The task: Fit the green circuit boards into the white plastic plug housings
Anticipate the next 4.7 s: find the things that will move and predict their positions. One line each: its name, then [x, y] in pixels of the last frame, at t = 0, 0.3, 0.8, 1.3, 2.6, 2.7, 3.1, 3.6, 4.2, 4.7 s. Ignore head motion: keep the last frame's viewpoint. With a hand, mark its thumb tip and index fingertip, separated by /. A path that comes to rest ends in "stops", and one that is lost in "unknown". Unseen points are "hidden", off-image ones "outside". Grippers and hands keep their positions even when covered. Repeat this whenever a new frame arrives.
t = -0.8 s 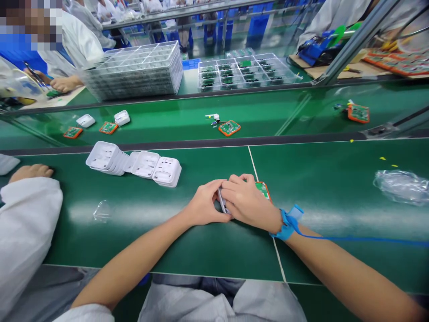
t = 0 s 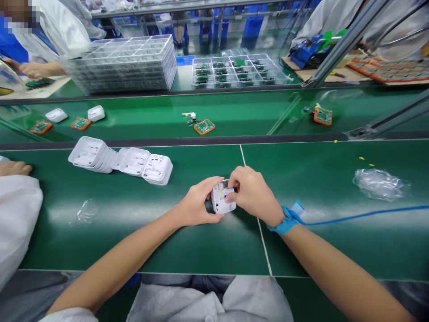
white plastic plug housing: [223, 198] [221, 198] [214, 89] [179, 104] stops
green circuit board in orange frame: [243, 192] [238, 195] [223, 117] [166, 116] stops
green circuit board in orange frame: [323, 116] [323, 116] [323, 116] [288, 104] [220, 214] [222, 216] [213, 216] [212, 214] [213, 218] [217, 217]
left hand: [221, 215]/[227, 180] [221, 216]/[227, 179] [215, 203]/[213, 173] [206, 187]/[208, 173] [227, 195]/[223, 180] [228, 196]/[223, 181] [225, 188]/[220, 176] [223, 188]/[219, 180] [226, 192]/[222, 184] [226, 191]/[226, 184]
right hand: [228, 193]/[232, 190] [224, 202]/[223, 183] [221, 119]/[227, 120] [274, 113]/[281, 110] [227, 195]/[233, 192] [226, 193]/[234, 186] [224, 194]/[226, 180] [234, 188]/[231, 185] [238, 190]/[229, 183] [236, 181]/[236, 169]

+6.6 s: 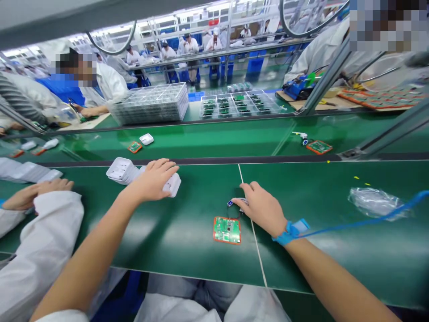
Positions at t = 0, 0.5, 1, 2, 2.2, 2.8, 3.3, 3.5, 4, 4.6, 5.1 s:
green circuit board in orange frame: [227, 230] [258, 227] [235, 209] [231, 184] [231, 183] [238, 189] [230, 185] [227, 184] [220, 185] [219, 157] [215, 127]
white plastic plug housing: [172, 183] [213, 194] [222, 206] [219, 199] [220, 198] [216, 196] [215, 195] [215, 194] [212, 193] [221, 144] [227, 120]
left hand: [171, 192]/[182, 173] [207, 206]/[212, 176] [222, 202]/[222, 195] [227, 225]/[222, 193] [227, 221]/[222, 192] [227, 221]/[222, 191] [227, 222]/[223, 191] [225, 222]/[223, 190] [223, 220]/[228, 190] [219, 211]/[217, 182] [220, 216]/[224, 208]
right hand: [233, 199]/[240, 196] [234, 198]/[231, 195] [228, 202]/[224, 202] [226, 204]/[224, 205] [225, 203]/[224, 206] [223, 202]/[225, 210] [227, 207]/[226, 205] [232, 205]/[231, 207] [230, 202]/[231, 192] [240, 151]/[245, 145] [239, 153]/[242, 154]

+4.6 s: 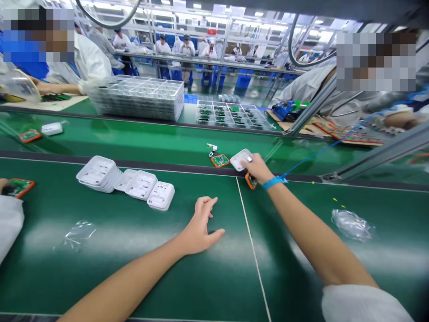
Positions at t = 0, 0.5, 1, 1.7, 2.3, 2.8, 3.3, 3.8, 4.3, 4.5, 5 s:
green circuit board in orange frame: [251, 180] [249, 142] stops
white plastic plug housing: [241, 160] [260, 136] stops
left hand: [221, 232]/[220, 198] [221, 238]/[226, 228] [221, 239]/[227, 233] [223, 241]/[230, 225] [226, 243]/[229, 226] [222, 232]/[228, 225] [226, 241]/[228, 224] [226, 244]/[228, 223] [225, 243]/[227, 222] [226, 243]/[227, 222] [226, 244]/[223, 227]
right hand: [240, 163]/[244, 158] [237, 165]/[239, 166] [237, 164]/[239, 165] [237, 164]/[235, 165] stops

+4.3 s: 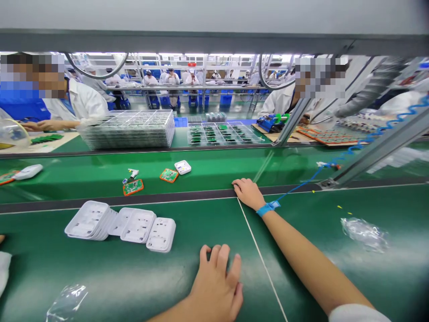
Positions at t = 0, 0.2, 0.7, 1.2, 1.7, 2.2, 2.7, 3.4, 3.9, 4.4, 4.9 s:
green circuit board in orange frame: hidden [323, 171] [323, 171] [323, 171] [323, 171] [323, 171] [323, 171] [323, 171] [323, 171] [271, 171] [232, 250]
left hand: [241, 284]/[239, 257] [242, 285]/[239, 257] [242, 286]/[235, 263] [241, 285]/[237, 255] [242, 285]/[241, 258] [243, 285]/[239, 261] [242, 287]/[238, 258] [243, 289]/[239, 264] [239, 277]/[239, 259] [240, 280]/[238, 261] [231, 268]/[231, 259]
right hand: [236, 185]/[233, 185] [236, 185]/[233, 185] [236, 186]/[233, 185] [236, 185]/[233, 185] [236, 185]/[233, 185] [236, 185]/[233, 185] [236, 186]/[233, 185] [235, 186]/[233, 185] [239, 180]/[238, 179] [259, 174]/[270, 166] [225, 223]/[235, 207]

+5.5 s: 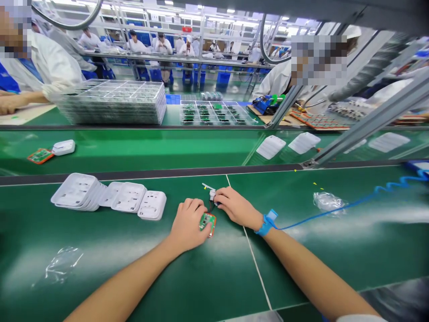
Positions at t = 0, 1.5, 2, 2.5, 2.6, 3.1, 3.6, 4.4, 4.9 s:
green circuit board in orange frame: [208, 224] [204, 228] [204, 232] [205, 235] [204, 238] [238, 238] [236, 239] [223, 247] [233, 218]
white plastic plug housing: [152, 205] [152, 205] [152, 205] [152, 205] [152, 205] [158, 206] [198, 211] [203, 235] [209, 254]
stack of white plug housings: [271, 147] [271, 147] [271, 147] [271, 147] [271, 147] [271, 147] [271, 147] [271, 147] [181, 150]
left hand: [207, 221]/[207, 214] [201, 205]/[204, 206] [202, 207]/[205, 211] [201, 209]/[202, 212] [201, 209]/[200, 212] [147, 220]/[166, 197] [202, 229]/[198, 196] [205, 220]/[200, 221] [207, 241]/[205, 239]
right hand: [220, 205]/[213, 204] [210, 204]/[204, 208] [210, 205]/[205, 210] [208, 208]/[204, 215] [208, 209]/[204, 216] [226, 214]/[226, 206] [222, 211]/[221, 213] [208, 221]/[210, 226] [177, 162]/[183, 141]

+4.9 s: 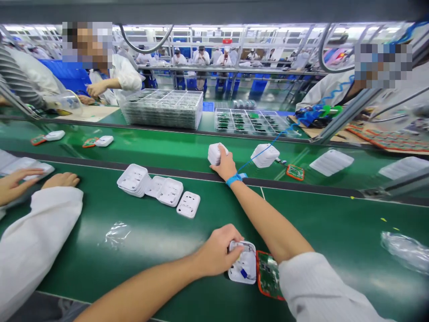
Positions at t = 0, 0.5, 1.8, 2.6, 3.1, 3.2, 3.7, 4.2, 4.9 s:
white plastic plug housing: [243, 262] [242, 297] [238, 264] [242, 243] [242, 239] [242, 239] [239, 239] [235, 240] [241, 239]
stack of white plug housings: [217, 154] [211, 198] [204, 186] stops
stack of white plug housings: [265, 156] [265, 156] [232, 162] [224, 184] stops
left hand: [241, 248]/[238, 246] [250, 285]/[243, 275] [238, 252]/[238, 250] [249, 274]/[241, 224] [244, 259]/[242, 223] stops
right hand: [212, 165]/[221, 145] [208, 215]/[212, 189] [227, 175]/[236, 156] [244, 245]/[247, 239] [242, 240]/[241, 243] [244, 238]/[242, 242] [242, 235]/[243, 246] [237, 237]/[237, 246] [253, 242]/[248, 243]

